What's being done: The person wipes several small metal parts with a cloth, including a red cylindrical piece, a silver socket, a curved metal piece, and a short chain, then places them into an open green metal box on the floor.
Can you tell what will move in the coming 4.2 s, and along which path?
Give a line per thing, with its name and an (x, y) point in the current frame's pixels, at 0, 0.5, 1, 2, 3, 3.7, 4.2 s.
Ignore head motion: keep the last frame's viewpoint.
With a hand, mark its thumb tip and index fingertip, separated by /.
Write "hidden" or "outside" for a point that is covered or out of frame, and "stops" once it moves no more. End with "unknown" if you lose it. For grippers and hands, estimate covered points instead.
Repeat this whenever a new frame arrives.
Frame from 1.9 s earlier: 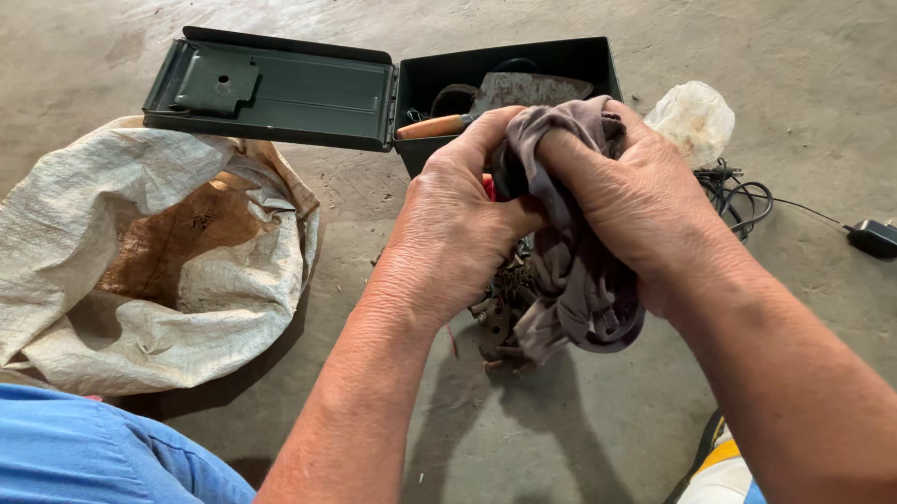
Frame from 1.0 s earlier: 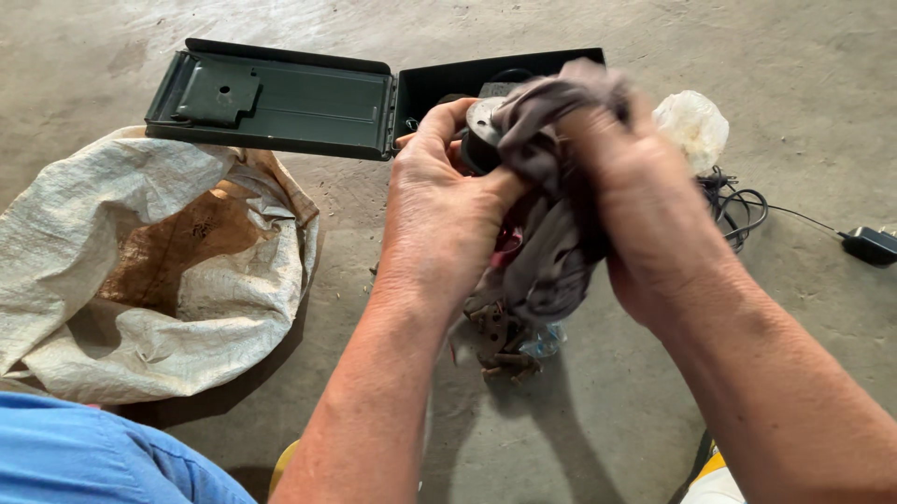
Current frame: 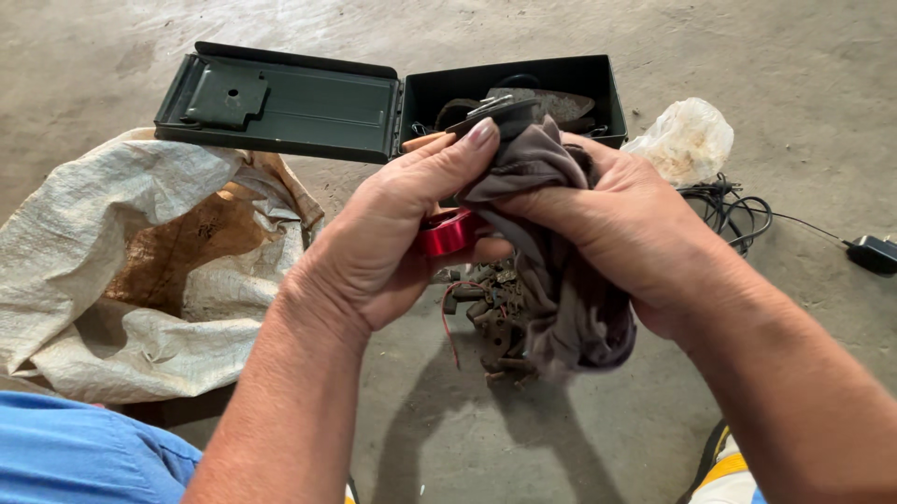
gray-purple cloth: (568, 252) (568, 268) (555, 251) (577, 229) (579, 255) (564, 267) (591, 267)
red metal bracket with black roller: (469, 189) (509, 163) (505, 147) (500, 153) (517, 165) (505, 176) (512, 211)
left hand: (483, 114)/(525, 151) (503, 154)/(523, 156) (494, 114)/(510, 194) (478, 126)/(498, 174) (536, 168)/(553, 196) (520, 196)/(482, 207) (524, 171)/(555, 243)
right hand: (508, 190)/(504, 179) (541, 166)/(518, 175) (532, 151)/(516, 155) (540, 187)/(533, 162) (565, 145)/(535, 169) (545, 147)/(519, 188) (573, 162)/(537, 190)

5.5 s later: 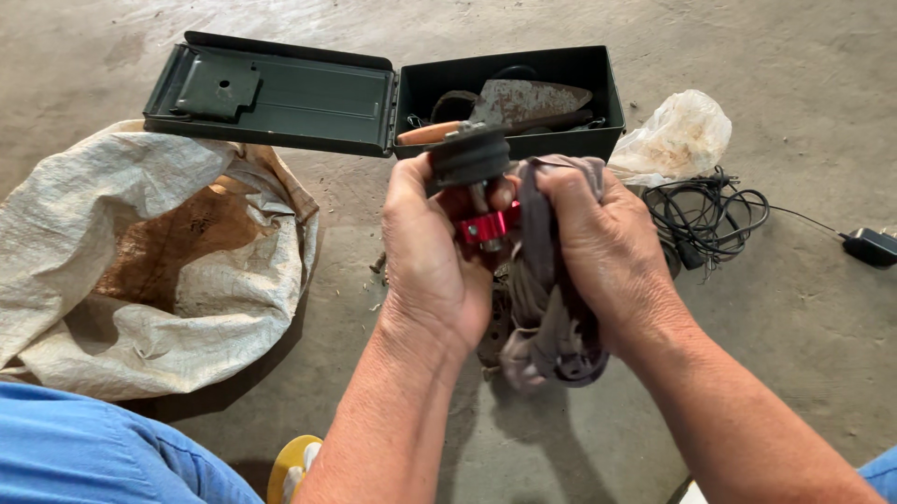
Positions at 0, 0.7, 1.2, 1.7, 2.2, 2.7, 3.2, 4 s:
gray-purple cloth: (549, 280) (556, 270) (548, 217) (522, 192) (531, 184) (539, 193) (539, 194) (607, 195)
red metal bracket with black roller: (476, 189) (511, 165) (488, 138) (478, 122) (485, 125) (490, 131) (489, 132) (563, 126)
left hand: (426, 149)/(487, 163) (517, 179)/(523, 172) (478, 146)/(474, 153) (482, 126)/(472, 141) (471, 129)/(464, 135) (474, 135)/(472, 129) (472, 136)/(470, 134) (549, 142)/(552, 131)
right hand: (541, 169)/(518, 194) (596, 168)/(565, 180) (549, 132)/(529, 142) (528, 117)/(518, 130) (535, 113)/(522, 128) (541, 123)/(528, 139) (538, 127)/(528, 136) (628, 123)/(619, 126)

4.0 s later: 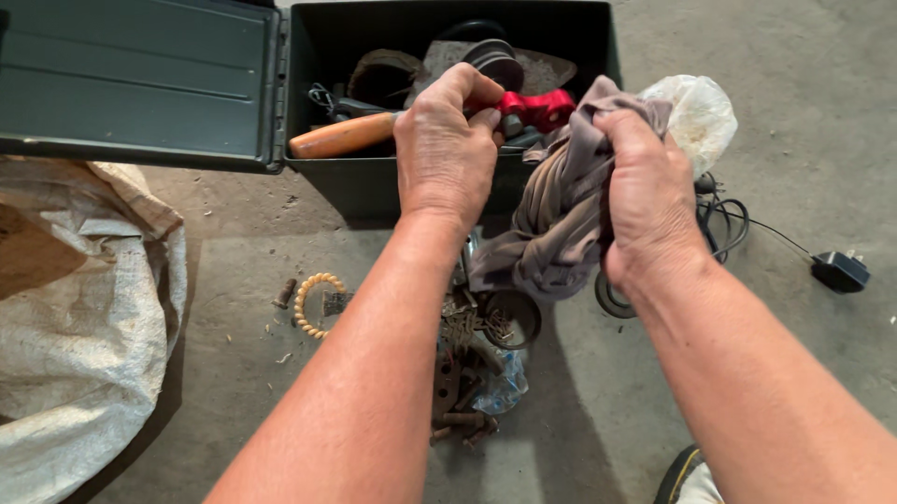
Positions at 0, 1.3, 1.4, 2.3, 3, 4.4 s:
gray-purple cloth: (563, 203) (568, 227) (567, 234) (547, 327) (537, 324) hidden
red metal bracket with black roller: (513, 95) (558, 101) stops
left hand: (491, 113)/(495, 97) (464, 98)/(490, 88) (418, 119)/(441, 103) (485, 278)/(476, 245) (485, 268)/(453, 252) unknown
right hand: (604, 108)/(588, 105) (607, 158)/(611, 124) (598, 169)/(597, 149) (557, 284)/(580, 252) (544, 278)/(537, 255) unknown

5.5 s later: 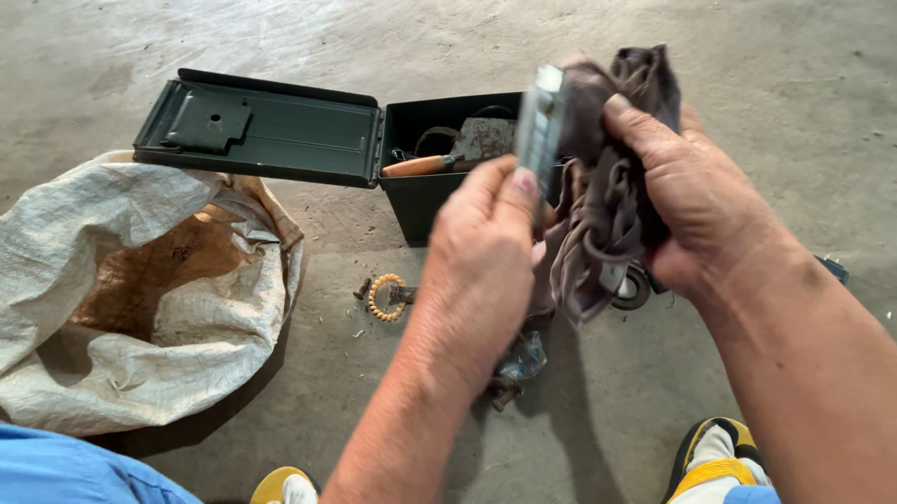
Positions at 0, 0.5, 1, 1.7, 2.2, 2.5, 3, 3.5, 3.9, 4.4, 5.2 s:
gray-purple cloth: (610, 189) (597, 198) (583, 196) (624, 239) (591, 255) (516, 192) (576, 253) (597, 236) (579, 252) (465, 232) (426, 241)
silver tubular socket wrench: (538, 140) (535, 135) (523, 141) (581, 228) (539, 216) (538, 214) (537, 211) (536, 207) (542, 217) (403, 262) (427, 263)
left hand: (521, 169)/(554, 176) (525, 162)/(544, 165) (536, 175)/(528, 183) (599, 251)/(573, 229) (541, 217)/(546, 241) (477, 171)/(502, 188) (527, 193)/(543, 230) (500, 181)/(526, 228) (523, 181)/(530, 238) (393, 213)/(402, 243) (389, 174)/(431, 198)
right hand: (615, 109)/(616, 102) (631, 108)/(577, 124) (649, 93)/(562, 125) (604, 171)/(607, 155) (603, 135)/(571, 165) (498, 201)/(510, 114) (543, 159)/(544, 141) (611, 138)/(558, 175) (560, 150)/(551, 143) (435, 228)/(439, 209) (397, 214)/(399, 192)

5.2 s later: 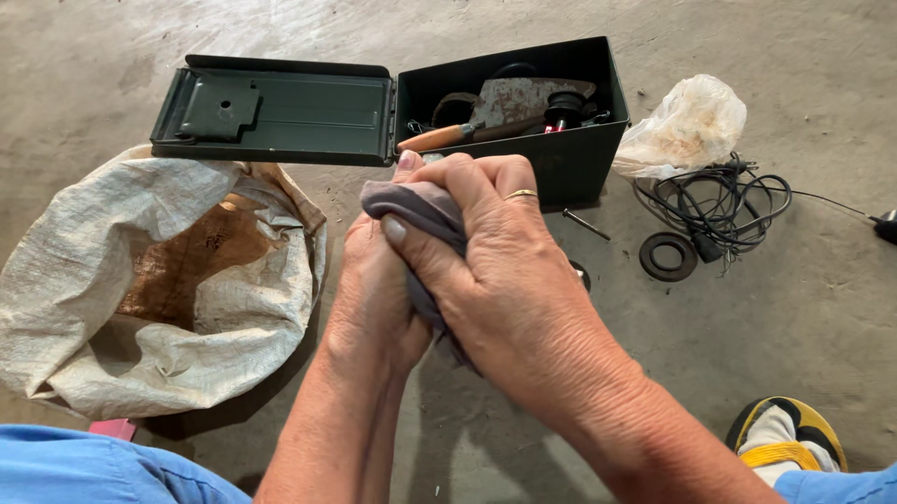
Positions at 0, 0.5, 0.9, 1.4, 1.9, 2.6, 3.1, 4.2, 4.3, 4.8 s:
gray-purple cloth: (423, 231) (516, 287) (456, 194) (560, 267) (599, 240) (578, 235) (607, 246) (547, 236) (507, 252) (509, 260)
silver tubular socket wrench: (437, 250) (453, 249) (463, 243) (479, 234) (497, 224) (530, 188) (525, 194) (457, 183) (445, 134) (444, 155)
left hand: (389, 161)/(435, 182) (443, 175)/(463, 214) (446, 197)/(486, 203) (511, 185)/(523, 225) (486, 151)/(500, 206) (504, 139)/(531, 206) (500, 157)/(532, 231) (421, 158)/(475, 174) (428, 148)/(478, 151) (413, 129)/(463, 148)
right hand: (386, 207)/(393, 182) (493, 166)/(483, 174) (449, 185)/(446, 156) (529, 135)/(511, 152) (606, 109)/(575, 136) (550, 107)/(541, 116) (618, 106)/(561, 154) (551, 135)/(542, 123) (485, 166)/(506, 153) (484, 213)/(497, 205)

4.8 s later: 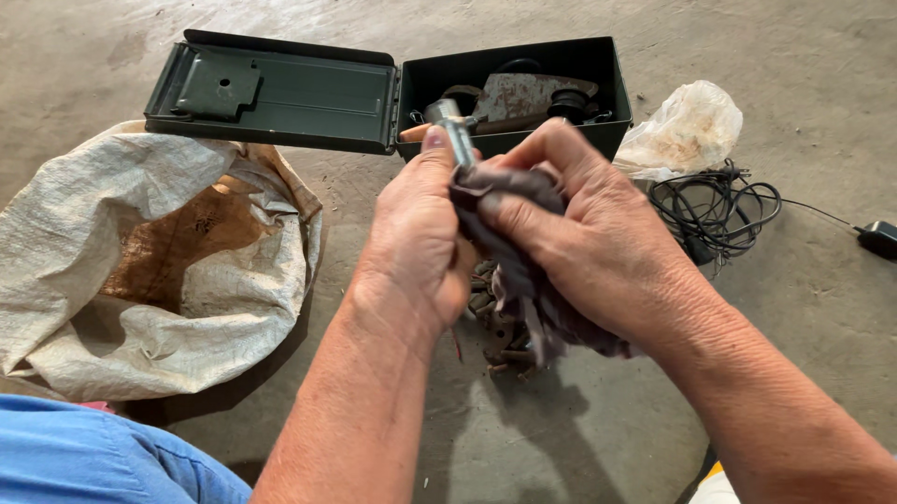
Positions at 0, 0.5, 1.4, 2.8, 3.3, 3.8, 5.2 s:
gray-purple cloth: (519, 252) (524, 276) (476, 277) (513, 193) (527, 184) (595, 219) (585, 254)
silver tubular socket wrench: (457, 144) (452, 147) (432, 141) (507, 109) (517, 105) (512, 158) (509, 115)
left hand: (427, 116)/(476, 139) (419, 137)/(468, 154) (411, 117)/(448, 113) (487, 123)/(520, 135) (499, 123)/(529, 134) (485, 120)/(528, 163) (491, 117)/(480, 63)
right hand: (496, 204)/(508, 196) (480, 207)/(499, 200) (461, 213)/(468, 216) (503, 165)/(516, 152) (516, 157)/(541, 143) (612, 89)/(596, 93) (598, 95)/(571, 136)

